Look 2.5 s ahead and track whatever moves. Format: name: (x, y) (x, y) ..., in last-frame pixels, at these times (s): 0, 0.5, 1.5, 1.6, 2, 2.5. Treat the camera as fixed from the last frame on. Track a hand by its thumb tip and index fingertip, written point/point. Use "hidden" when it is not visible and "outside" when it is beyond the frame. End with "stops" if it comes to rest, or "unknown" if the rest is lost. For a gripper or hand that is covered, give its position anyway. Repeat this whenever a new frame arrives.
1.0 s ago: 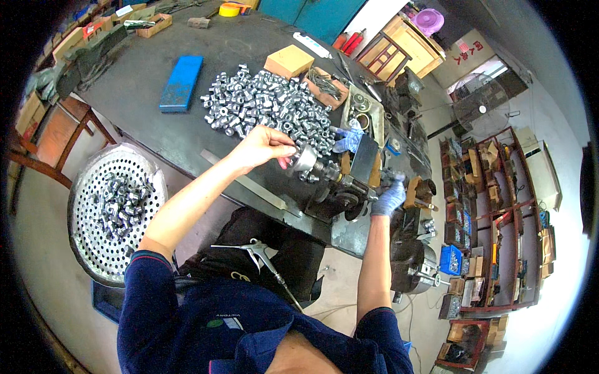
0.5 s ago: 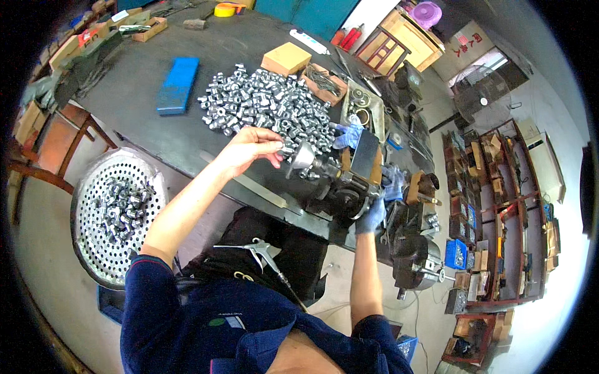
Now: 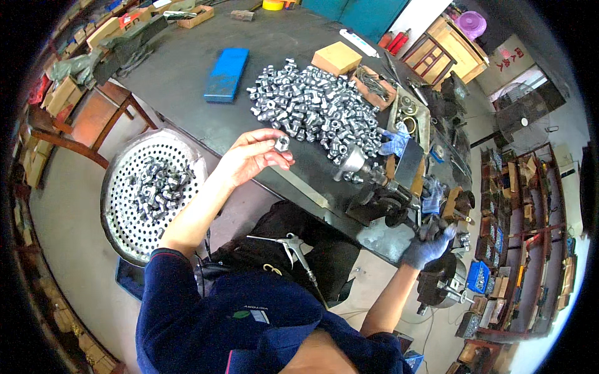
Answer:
small silver metal elbow fitting: (282, 144) (164, 170) hidden hidden hidden hidden
small silver metal elbow fitting: hidden hidden (326, 163) (324, 163) (339, 156) (335, 147)
black machine crank handle: (431, 230) (401, 229) (399, 229) (398, 226) (403, 228) (403, 232)
left hand: (270, 141)/(285, 134) (163, 164)/(165, 160) (332, 177)/(335, 168) (323, 164)/(325, 159) (334, 150)/(336, 145) (331, 147)/(334, 141)
right hand: (452, 227)/(442, 223) (422, 220)/(411, 220) (416, 222)/(407, 221) (417, 221)/(406, 221) (422, 224)/(409, 223) (421, 226)/(410, 226)

